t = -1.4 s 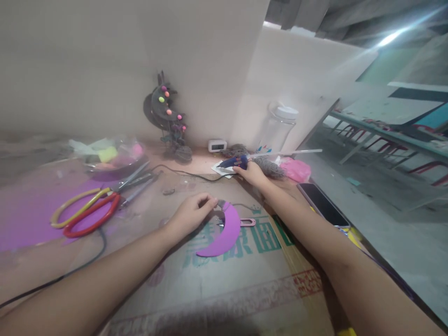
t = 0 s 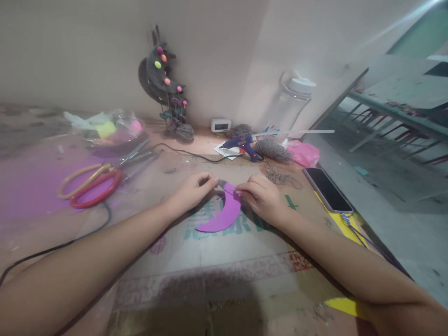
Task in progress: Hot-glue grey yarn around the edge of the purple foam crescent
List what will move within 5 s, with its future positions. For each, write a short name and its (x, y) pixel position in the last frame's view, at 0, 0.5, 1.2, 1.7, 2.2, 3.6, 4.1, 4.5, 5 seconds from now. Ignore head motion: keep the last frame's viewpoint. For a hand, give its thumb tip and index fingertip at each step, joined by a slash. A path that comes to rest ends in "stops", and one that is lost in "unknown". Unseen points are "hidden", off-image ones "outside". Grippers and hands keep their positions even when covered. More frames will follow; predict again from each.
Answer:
purple foam crescent: (229, 213) (231, 220) (230, 221) (230, 226) (231, 229) (233, 227) (233, 211) (231, 215) (233, 215)
left hand: (220, 179)/(214, 190) (224, 185)/(217, 196) (224, 186)/(216, 197) (225, 189)/(218, 200) (225, 192)/(218, 203) (225, 191)/(217, 201) (222, 180)/(214, 189) (222, 182)/(221, 183) (224, 185)/(219, 192)
right hand: (239, 191)/(236, 193) (237, 186)/(233, 190) (239, 186)/(236, 191) (237, 187)/(235, 192) (235, 188)/(234, 192) (236, 187)/(233, 191) (242, 183)/(240, 191) (233, 191)/(235, 199) (240, 183)/(238, 180)

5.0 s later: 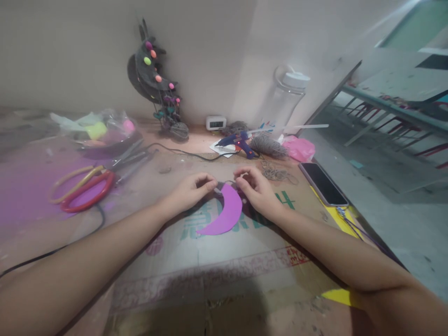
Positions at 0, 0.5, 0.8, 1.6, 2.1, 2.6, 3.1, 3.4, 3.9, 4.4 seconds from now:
purple foam crescent: (230, 213) (229, 217) (229, 219) (229, 223) (229, 222) (229, 213) (228, 200) (231, 197) (230, 199) (229, 196)
left hand: (220, 183)/(215, 190) (221, 186)/(218, 192) (221, 188)/(219, 194) (222, 189)/(220, 195) (222, 189)/(219, 194) (219, 182)/(216, 188) (213, 172)/(209, 179) (212, 175)/(212, 171) (212, 176)/(215, 174) (210, 173)/(210, 171)
right hand: (236, 180)/(234, 178) (229, 187)/(224, 178) (228, 188)/(227, 187) (228, 186)/(229, 189) (230, 186)/(230, 193) (237, 178)/(235, 181) (228, 190)/(230, 194) (231, 184)/(235, 193) (229, 184)/(234, 194) (229, 183)/(233, 190)

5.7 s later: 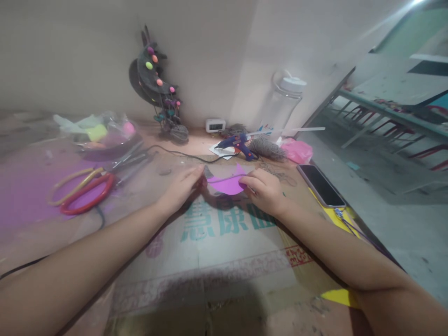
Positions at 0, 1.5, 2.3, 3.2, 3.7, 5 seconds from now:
purple foam crescent: hidden (225, 157) (237, 179) (240, 185) (240, 181) (232, 173)
blue hot glue gun: (237, 144) (237, 144) (237, 144) (237, 144) hidden (240, 187)
loose grey yarn: (280, 176) (287, 184) (275, 204) (275, 204) (275, 204) hidden
right hand: (243, 183)/(238, 184) (295, 170)/(285, 165) (244, 172)/(249, 177) (253, 161)/(252, 148) unknown

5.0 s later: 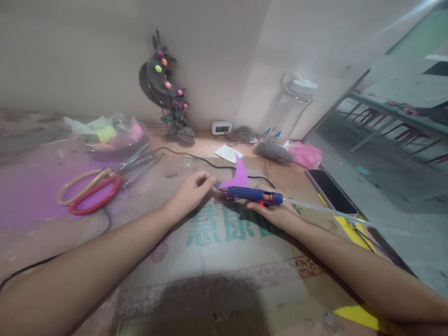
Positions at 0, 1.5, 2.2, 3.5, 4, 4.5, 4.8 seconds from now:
blue hot glue gun: (252, 195) (251, 196) (252, 196) (255, 193) (263, 182) (273, 170) (279, 161)

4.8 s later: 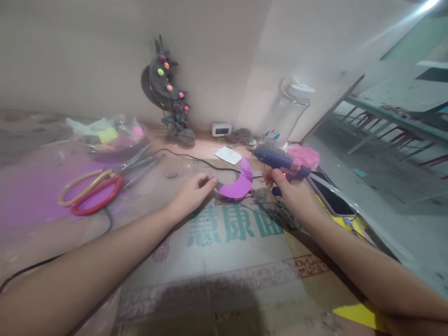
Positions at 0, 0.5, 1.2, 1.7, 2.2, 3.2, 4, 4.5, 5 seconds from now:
purple foam crescent: (242, 186) (243, 184) (241, 179) (237, 169) (230, 191) (241, 193) (256, 205) (254, 197) (253, 200)
blue hot glue gun: (279, 162) (244, 145) (245, 147) (242, 150) stops
loose grey yarn: (281, 215) (281, 215) (281, 215) (284, 212) (235, 204) (283, 212) (282, 205) (285, 208) (290, 211)
left hand: (219, 180)/(214, 189) (218, 179)/(214, 188) (217, 176)/(211, 188) (212, 172)/(207, 184) (218, 181)/(215, 189) (221, 183)/(213, 193) (226, 190)/(218, 200) stops
right hand: (272, 168)/(267, 181) (241, 150)/(245, 151) (260, 157)/(259, 149) (224, 205)/(216, 198) (224, 176)/(219, 178) (243, 175)/(241, 179) (246, 166)/(247, 168) (238, 193)/(229, 179) unknown

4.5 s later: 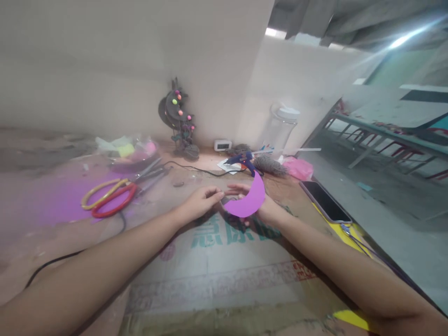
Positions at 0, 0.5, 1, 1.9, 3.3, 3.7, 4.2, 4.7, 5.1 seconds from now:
purple foam crescent: (251, 201) (250, 204) (252, 205) (249, 184) stops
left hand: (227, 193)/(220, 202) (228, 194)/(219, 203) (228, 195)/(221, 204) (223, 187)/(218, 196) (226, 190)/(230, 192) (217, 183)/(219, 185) (220, 188)/(219, 184) (217, 188)/(220, 185) (221, 191)/(220, 187)

